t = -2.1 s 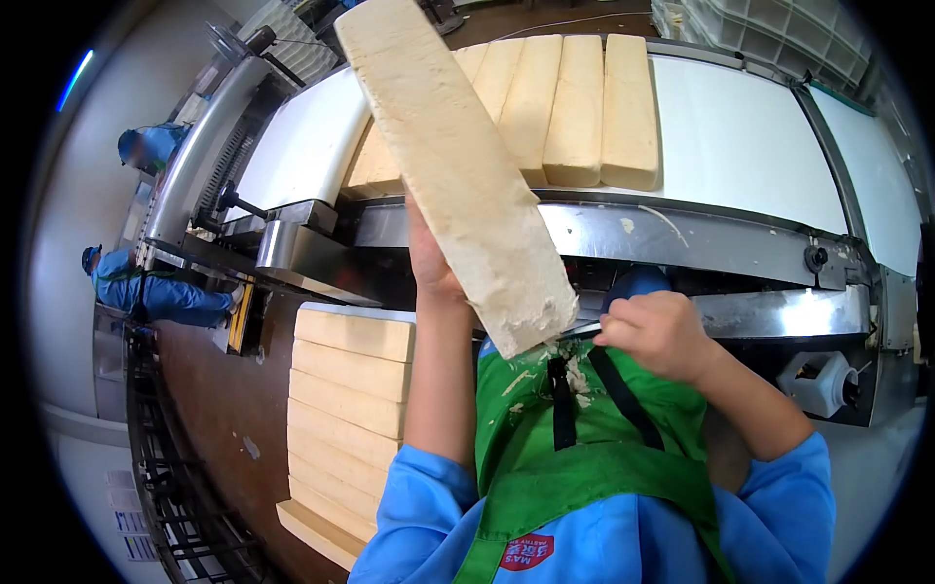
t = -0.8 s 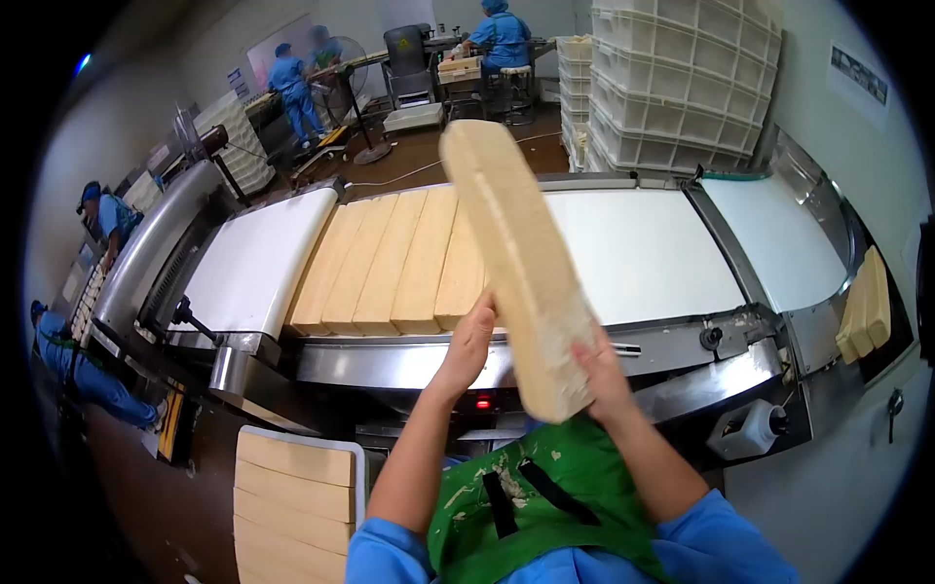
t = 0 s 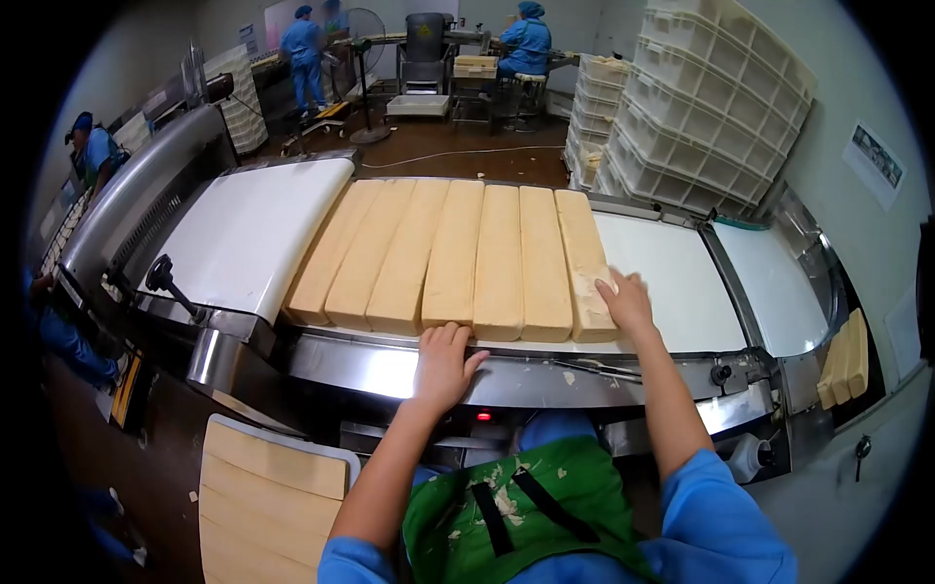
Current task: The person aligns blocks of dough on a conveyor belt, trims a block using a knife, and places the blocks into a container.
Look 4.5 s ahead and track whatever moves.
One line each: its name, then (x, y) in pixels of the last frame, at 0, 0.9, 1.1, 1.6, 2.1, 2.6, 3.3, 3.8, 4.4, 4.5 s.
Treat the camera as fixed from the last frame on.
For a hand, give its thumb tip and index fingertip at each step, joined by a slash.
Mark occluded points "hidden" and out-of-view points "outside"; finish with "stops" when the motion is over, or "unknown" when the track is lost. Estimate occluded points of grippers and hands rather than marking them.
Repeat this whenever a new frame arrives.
dough block with a scraped end: (586, 266) (570, 257) (569, 260) (536, 271) (536, 271) (536, 271) (536, 271) (536, 271) (518, 258) (517, 259)
long pale dough block: outside outside outside outside outside (238, 558) (620, 262) (565, 261) (559, 251) (556, 252)
left hand: (483, 352)/(469, 337) (476, 354)/(472, 338) (473, 363)/(465, 337) (372, 515)/(351, 497) unknown
right hand: (589, 289)/(595, 271) (555, 333)/(572, 284) (554, 333)/(572, 285) (558, 320)/(547, 316) (566, 349)/(574, 348) (466, 519)/(438, 438) (637, 292)/(642, 275) (566, 298)/(577, 272) (536, 329)/(542, 294) (534, 331)/(539, 298)

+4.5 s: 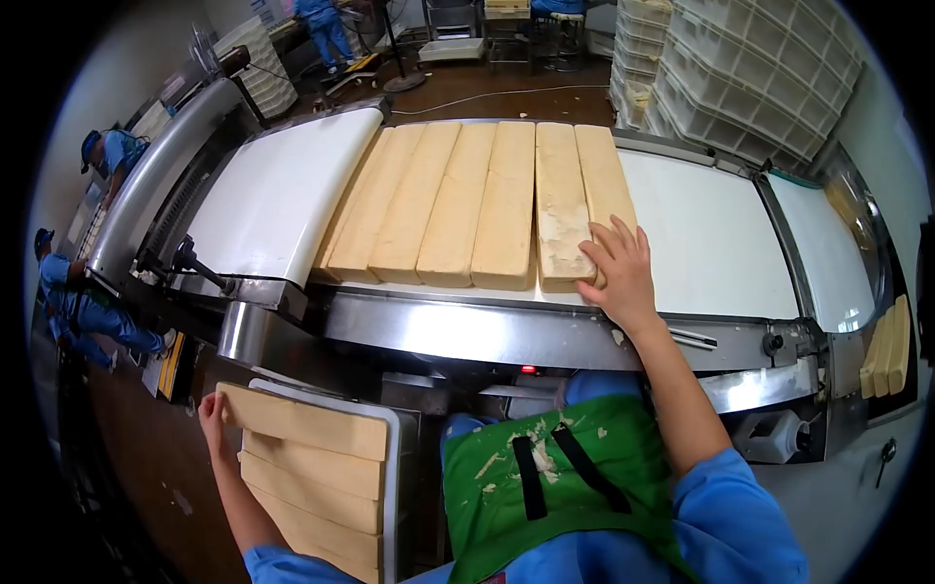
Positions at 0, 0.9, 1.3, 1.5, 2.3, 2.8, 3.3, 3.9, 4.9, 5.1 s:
dough block with a scraped end: (562, 204) (512, 198) stops
long pale dough block: (605, 196) (563, 187) stops
long pale dough block: (301, 420) (578, 198) (625, 211) (627, 211) (591, 196) stops
long pale dough block: (311, 466) (311, 466) (314, 461) (314, 456) (269, 467) (589, 190) (634, 211) (571, 221) stops
left hand: (219, 394)/(221, 392) (296, 346)/(279, 313) (260, 423)/(247, 414) (255, 430)/(240, 431) (239, 471)/(231, 454) (337, 418)/(299, 385) (273, 467)/(251, 464) (256, 449)/(240, 448) (255, 451)/(238, 448) unknown
right hand: (581, 285)/(586, 249) (631, 341)/(632, 300) (640, 229)/(637, 226) (635, 226)/(636, 226) (508, 358)/(508, 297) (654, 306)/(635, 281) (663, 232)/(653, 227) (515, 396)/(514, 402) (490, 353)/(487, 353) (490, 354)/(488, 352)

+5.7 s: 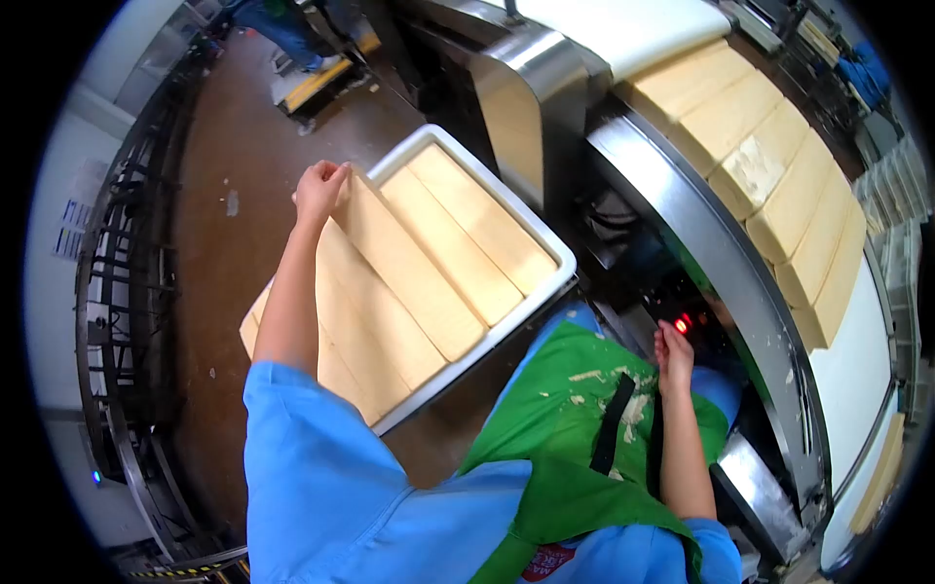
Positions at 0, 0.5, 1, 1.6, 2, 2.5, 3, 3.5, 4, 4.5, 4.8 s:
long pale dough block: (406, 263) (434, 364) (884, 314) (852, 289) stops
long pale dough block: hidden hidden hidden hidden hidden hidden (886, 450) (879, 450) (893, 381) (898, 357) (898, 357)
left hand: (340, 168)/(333, 177) (486, 374)/(412, 225) (709, 377)/(715, 363) (655, 310)/(653, 316) (648, 288)/(655, 303) (629, 285)/(631, 291) (585, 299)/(589, 304) (631, 323)/(633, 328) (622, 322)/(625, 326) (622, 322)/(625, 326) (637, 330)/(638, 333)
right hand: (666, 328)/(660, 322) (533, 396)/(565, 316) (851, 402)/(848, 377) (845, 327)/(851, 322) (830, 422)/(846, 412) (844, 439)/(858, 432) (848, 502)/(858, 502) (851, 499)/(859, 495) (853, 404)/(863, 391) (865, 463)/(879, 468) (846, 499)/(858, 499)

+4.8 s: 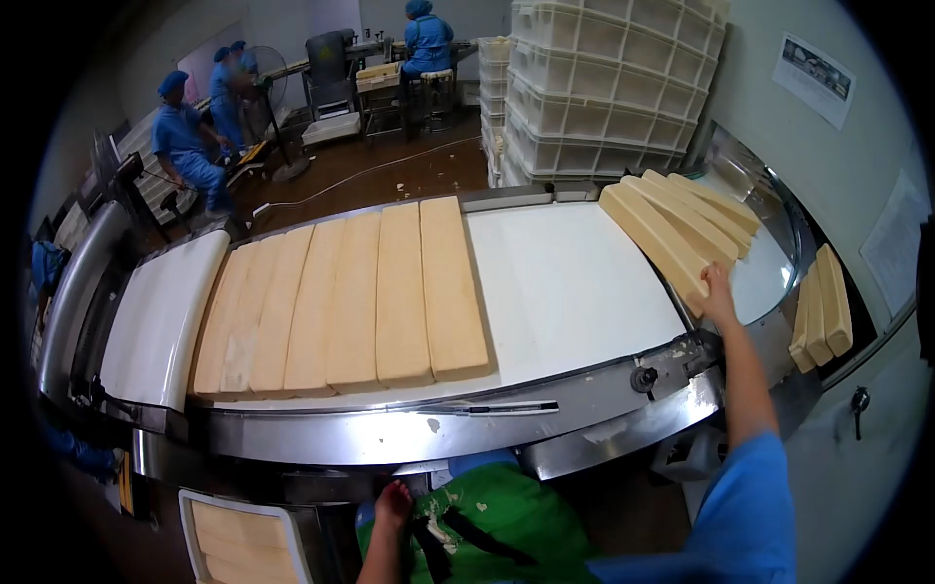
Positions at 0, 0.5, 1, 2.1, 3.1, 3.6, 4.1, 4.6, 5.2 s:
long pale dough block: (657, 245) (615, 267) (402, 285) stops
long pale dough block: (682, 220) (682, 220) (682, 220) (634, 270) (452, 281) stops
long pale dough block: (700, 210) (700, 210) (700, 210) (700, 210) (667, 249) (545, 276) (540, 280) (531, 279) (525, 271)
left hand: (390, 483)/(395, 482) (361, 461)/(379, 458) (362, 449)/(371, 449) (443, 493)/(447, 485) (450, 390)/(446, 390) (457, 397)/(452, 393) (455, 397)/(450, 393) (454, 393)/(449, 392) (449, 390)/(445, 390)
right hand: (698, 296)/(709, 274) (621, 327)/(629, 287) (543, 342)/(538, 306) (635, 322)/(643, 288) (680, 291)/(698, 265) (559, 340)/(568, 297) (562, 356)/(557, 335) (559, 349)/(559, 334) (525, 365)/(521, 343)

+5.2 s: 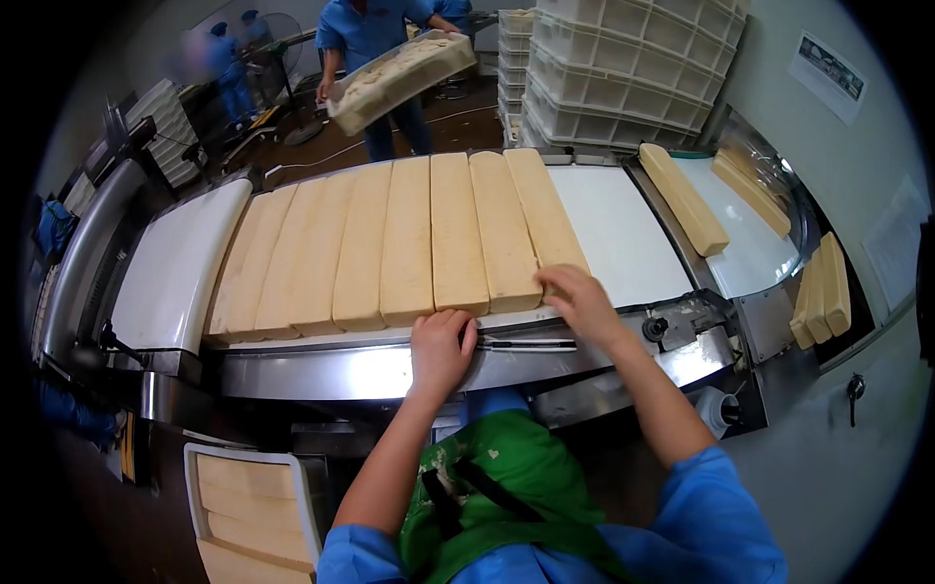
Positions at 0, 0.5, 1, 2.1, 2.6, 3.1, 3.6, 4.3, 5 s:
long pale dough block: (546, 219) (448, 234) stops
long pale dough block: (682, 199) (682, 199) (682, 199) (541, 220) (525, 241) (505, 231) stops
long pale dough block: (749, 194) (749, 194) (749, 194) (749, 194) (749, 194) (749, 194) (749, 194) (749, 194) (695, 199)
left hand: (473, 322)/(468, 323) (466, 320)/(462, 321) (465, 319)/(461, 323) (465, 324)/(459, 331) (449, 447)/(448, 442) (432, 471)/(435, 467) (415, 415)/(419, 405) (439, 335)/(431, 319) (446, 339)/(438, 326)
right hand: (545, 302)/(543, 280) (495, 312)/(501, 295) (582, 248)/(587, 232) (558, 288)/(565, 253) (501, 298)/(497, 269) (552, 313)/(558, 300) (573, 317)/(573, 304) (554, 318)/(561, 322) (720, 260)/(734, 242)

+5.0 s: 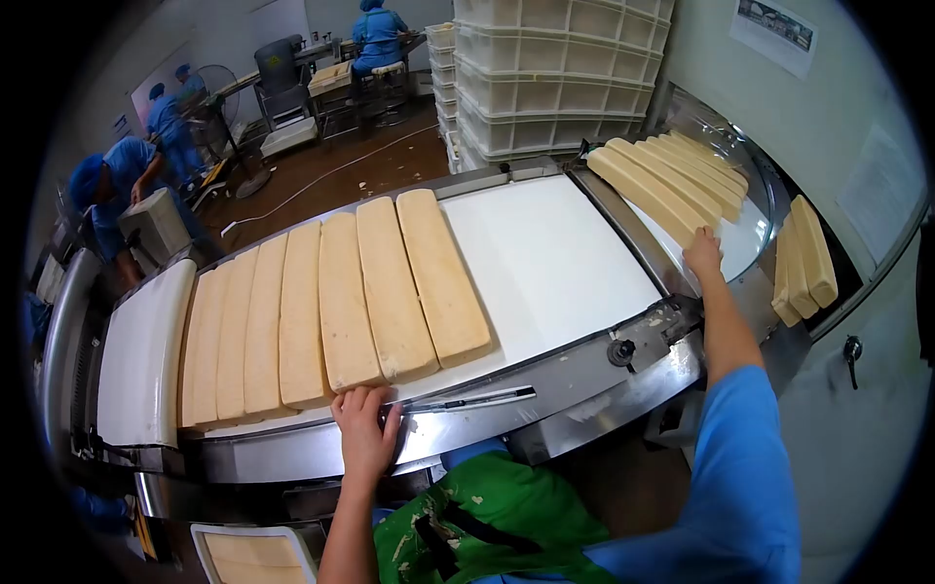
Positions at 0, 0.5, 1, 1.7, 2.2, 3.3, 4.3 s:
long pale dough block: (647, 197) (627, 226) (462, 273) (437, 283) (428, 286) stops
long pale dough block: (666, 180) (666, 180) (666, 180) (666, 180) (666, 180) (531, 260) (443, 280)
long pale dough block: (687, 175) (687, 175) (687, 175) (687, 175) (687, 175) (687, 175) (607, 237)
right hand: (686, 253)/(698, 231) (678, 246)/(687, 237) (487, 326)/(497, 284) (470, 311)/(470, 302) (566, 345)/(548, 331) (544, 319)/(548, 277) (644, 276)/(652, 252)

